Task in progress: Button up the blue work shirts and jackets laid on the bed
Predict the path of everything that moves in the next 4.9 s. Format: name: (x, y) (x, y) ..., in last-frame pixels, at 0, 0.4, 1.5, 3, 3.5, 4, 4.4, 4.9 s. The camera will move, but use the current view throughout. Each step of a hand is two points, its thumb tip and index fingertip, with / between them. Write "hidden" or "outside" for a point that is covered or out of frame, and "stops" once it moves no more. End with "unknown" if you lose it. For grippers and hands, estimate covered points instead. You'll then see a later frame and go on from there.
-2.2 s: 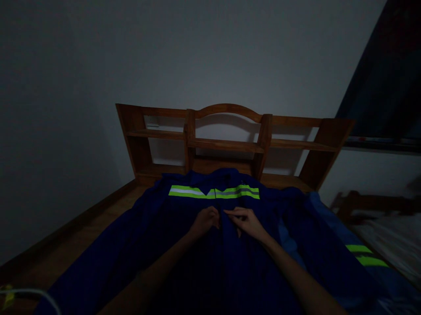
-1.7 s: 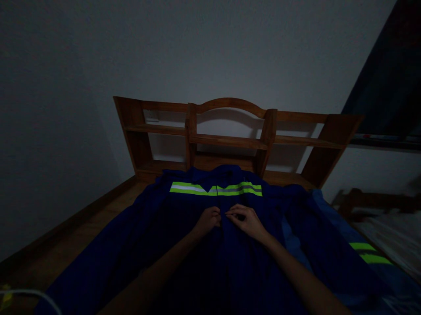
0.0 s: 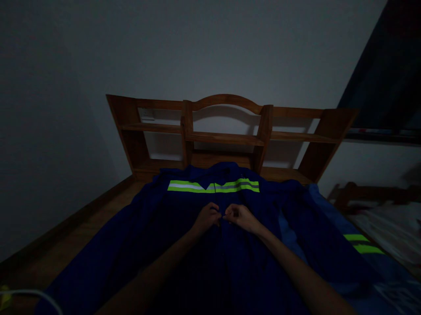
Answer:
dark blue work shirt with reflective stripes: (210, 239) (209, 239) (209, 239) (200, 263) (201, 256) (201, 255) (203, 255) (203, 258)
left hand: (221, 215)/(218, 210) (225, 216)/(221, 211) (222, 212)/(223, 213) outside/(230, 280) outside/(228, 280) outside/(235, 283) (218, 267)/(223, 262) (219, 251)/(220, 251)
right hand: (224, 218)/(226, 216) (225, 213)/(226, 214) (227, 212)/(227, 214) (247, 283)/(237, 276) (242, 281)/(232, 273) (243, 280)/(230, 271) (247, 277)/(236, 261) (246, 277)/(235, 262)

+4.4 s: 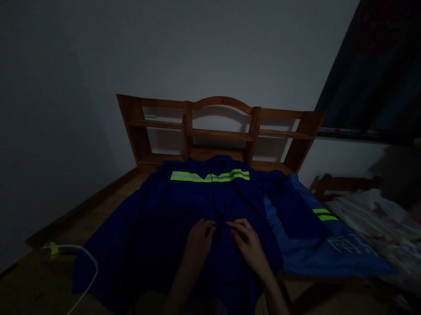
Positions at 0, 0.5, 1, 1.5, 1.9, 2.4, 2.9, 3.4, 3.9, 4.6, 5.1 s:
left hand: (215, 226)/(219, 224) (216, 214)/(217, 215) (221, 221)/(223, 219) (215, 220)/(220, 217) (216, 220)/(220, 220) (217, 222)/(221, 221) (216, 222)/(221, 222) (221, 220)/(221, 220) (218, 223)/(219, 219) (216, 223)/(220, 221) (216, 223)/(221, 223)
right hand: (236, 231)/(228, 222) (235, 231)/(228, 222) (233, 226)/(226, 219) (226, 225)/(219, 218) (226, 222)/(222, 220) (226, 223)/(224, 224) stops

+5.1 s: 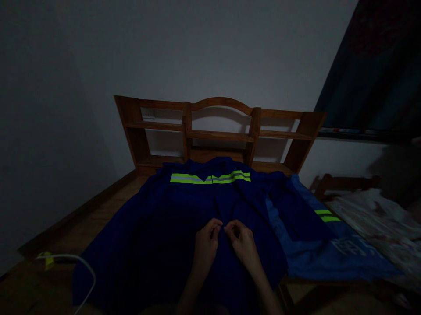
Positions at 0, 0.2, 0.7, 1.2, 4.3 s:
dark blue work shirt with reflective stripes: (204, 222) (204, 222) (204, 223) (204, 222) (201, 233)
left hand: (218, 227)/(224, 226) (220, 226)/(224, 225) (221, 229)/(224, 224) (220, 230)/(224, 224) (204, 284)/(202, 269)
right hand: (229, 226)/(227, 230) (229, 226)/(227, 229) (229, 226)/(228, 230) (229, 225)/(227, 229) (257, 243)/(254, 230)

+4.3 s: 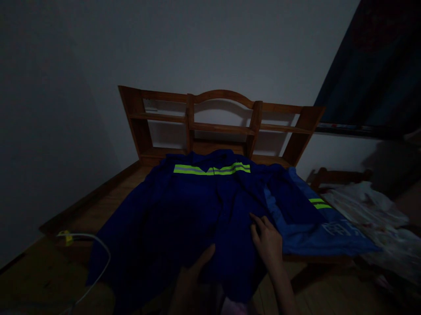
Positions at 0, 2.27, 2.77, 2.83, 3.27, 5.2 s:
left hand: (211, 252)/(209, 242) (216, 254)/(224, 256) (219, 286)/(213, 264) (218, 286)/(213, 266) unknown
right hand: (256, 224)/(253, 213) (233, 269)/(226, 262) (232, 273)/(221, 256) (232, 276)/(223, 256) (231, 277)/(219, 259) (233, 260)/(228, 259)

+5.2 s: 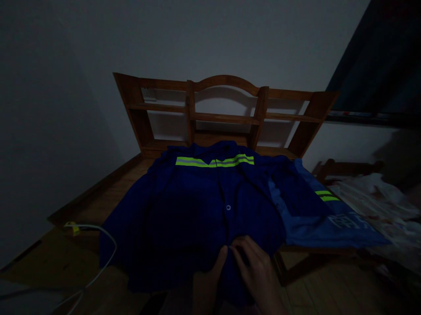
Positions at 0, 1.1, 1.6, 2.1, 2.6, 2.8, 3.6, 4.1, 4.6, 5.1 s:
left hand: (218, 273)/(218, 251) (221, 282)/(224, 254) (224, 268)/(223, 254) unknown
right hand: (236, 252)/(232, 250) (238, 255)/(233, 254) (236, 249)/(236, 256) (242, 226)/(239, 229) (232, 274)/(229, 250) (236, 280)/(227, 259) (244, 254)/(246, 254) (244, 263)/(239, 256) (238, 255)/(238, 262) (239, 259)/(235, 257)

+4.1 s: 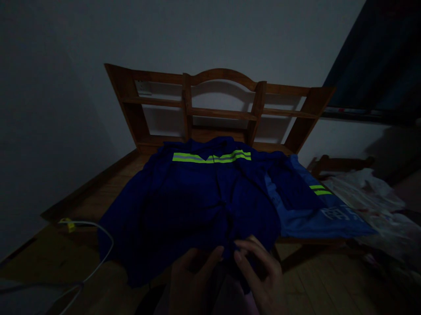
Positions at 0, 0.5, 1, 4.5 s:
right hand: (240, 253)/(235, 247) (234, 247)/(234, 253) (235, 250)/(231, 249) (293, 184)/(293, 180)

